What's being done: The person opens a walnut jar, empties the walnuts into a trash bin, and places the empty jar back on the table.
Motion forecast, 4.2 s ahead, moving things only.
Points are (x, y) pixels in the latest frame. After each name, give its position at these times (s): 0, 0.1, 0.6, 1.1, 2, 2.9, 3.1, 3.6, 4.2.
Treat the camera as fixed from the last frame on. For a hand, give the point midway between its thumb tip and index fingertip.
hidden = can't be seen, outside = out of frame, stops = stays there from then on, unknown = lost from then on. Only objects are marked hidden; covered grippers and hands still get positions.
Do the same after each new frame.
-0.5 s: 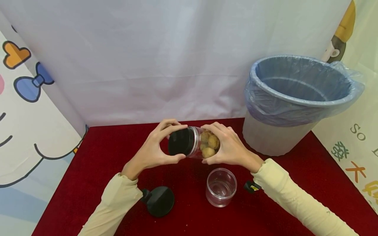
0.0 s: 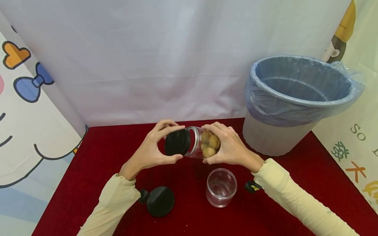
black round jar lid: (177, 142) (177, 143) (173, 145) (171, 149) (168, 155) (165, 160) (164, 161) stops
left hand: (181, 140) (181, 141) (178, 144) (175, 147) (173, 152) (171, 159) (170, 159) stops

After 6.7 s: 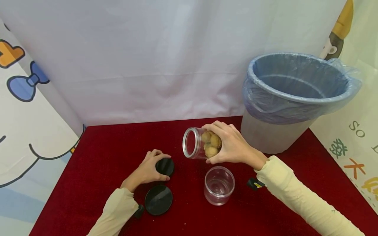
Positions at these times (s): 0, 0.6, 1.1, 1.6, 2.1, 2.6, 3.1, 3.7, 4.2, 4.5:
clear plastic jar with silver rim: (203, 144) (206, 142) (210, 137) (218, 133) (226, 129) (237, 126) (249, 122) (261, 119) (269, 117) (275, 117)
bunch of walnuts: (211, 144) (215, 142) (219, 139) (227, 135) (236, 131) (247, 129) (261, 125) (272, 123) (281, 121) (288, 122)
left hand: (169, 164) (171, 161) (170, 150) (171, 138) (174, 127) (182, 119) (192, 112) (205, 104) (213, 99) (222, 98)
right hand: (201, 144) (204, 142) (208, 139) (215, 135) (222, 132) (233, 129) (245, 126) (256, 123) (263, 122) (270, 122)

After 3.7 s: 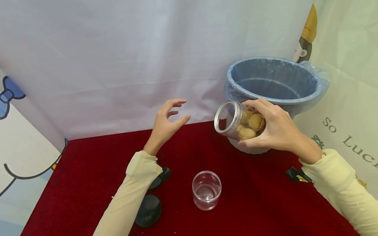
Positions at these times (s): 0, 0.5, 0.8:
clear plastic jar with silver rim: (240, 121) (247, 119) (253, 119)
bunch of walnuts: (250, 125) (258, 122) (264, 122)
left hand: (187, 109) (194, 104) (203, 103)
right hand: (236, 126) (242, 124) (248, 124)

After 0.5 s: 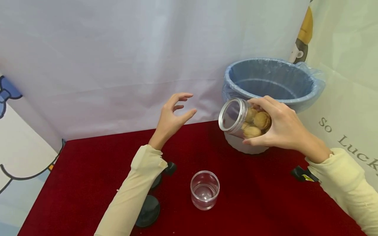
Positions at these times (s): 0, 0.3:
left hand: (192, 104) (201, 103)

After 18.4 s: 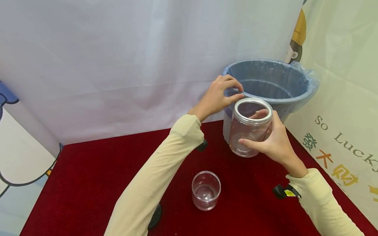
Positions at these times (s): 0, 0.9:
clear plastic jar with silver rim: (250, 128) (234, 136)
right hand: (244, 126) (228, 135)

